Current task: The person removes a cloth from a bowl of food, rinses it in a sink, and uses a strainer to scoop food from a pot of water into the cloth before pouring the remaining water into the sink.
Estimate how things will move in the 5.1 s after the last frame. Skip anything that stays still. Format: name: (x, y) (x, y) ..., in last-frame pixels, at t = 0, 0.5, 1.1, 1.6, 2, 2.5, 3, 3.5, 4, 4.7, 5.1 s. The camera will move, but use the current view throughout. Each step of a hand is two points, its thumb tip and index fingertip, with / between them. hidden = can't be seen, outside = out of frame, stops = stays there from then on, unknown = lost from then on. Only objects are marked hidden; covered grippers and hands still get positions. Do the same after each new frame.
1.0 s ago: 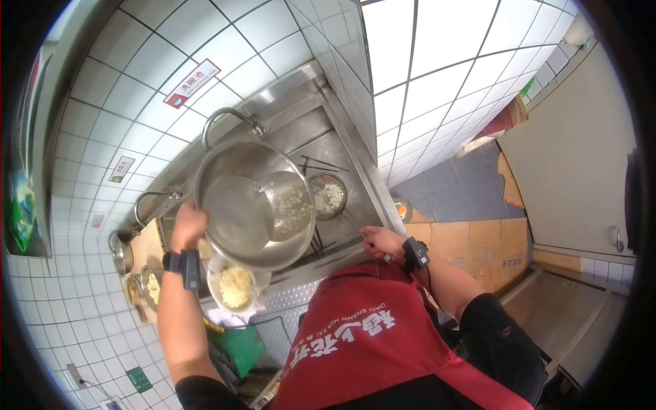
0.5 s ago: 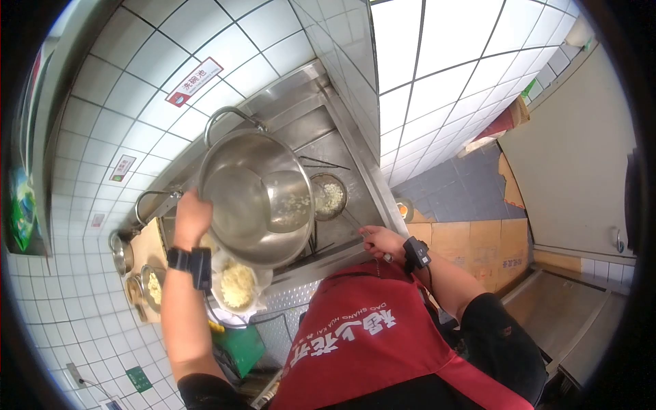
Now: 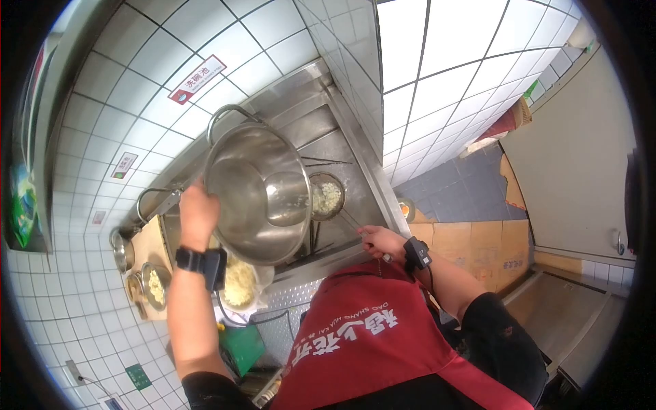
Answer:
large stainless steel basin: (257, 193) (259, 193) (266, 188) (250, 186) (267, 197) (301, 205) (311, 200) stops
long-handled mesh strainer: (326, 197) (321, 197) (317, 201) (319, 202) (338, 204) (335, 196) (317, 182) (254, 214) (234, 266) (227, 270) (222, 259)
left hand: (209, 195)/(209, 176) (215, 193)/(212, 169) (237, 201)/(233, 167) (224, 209)/(221, 173) (243, 201)/(238, 188) (280, 226)/(279, 224) (309, 246)/(308, 242) (220, 313)/(216, 312) (220, 298)/(223, 293) stops
right hand: (365, 242)/(357, 233) (361, 244)/(353, 234) (360, 246)/(351, 237) (364, 251)/(355, 240) (382, 263)/(373, 251) (380, 264)/(373, 251) (372, 231)/(362, 223) (313, 252)/(304, 243) (286, 285)/(270, 273) (274, 293)/(264, 281) (272, 286)/(258, 272)

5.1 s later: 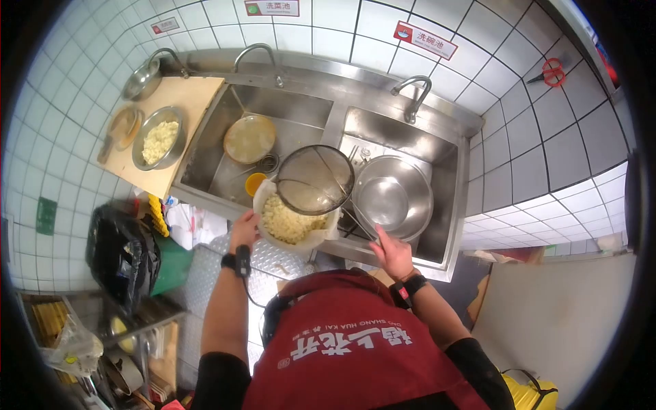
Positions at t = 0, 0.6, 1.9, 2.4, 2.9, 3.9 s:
long-handled mesh strainer: (316, 180) (412, 189) (441, 173) (409, 145) (403, 197) (403, 186)
left hand: (259, 214)/(262, 210) (257, 215)/(259, 211) (255, 215)/(258, 213) (257, 214)/(256, 212) (257, 214)/(260, 211) (246, 201)/(244, 190)
right hand: (370, 245)/(376, 224) (414, 236)/(410, 238) (438, 211)/(432, 210) (426, 224)/(421, 210) (413, 230)/(409, 231) (348, 217)/(351, 202)

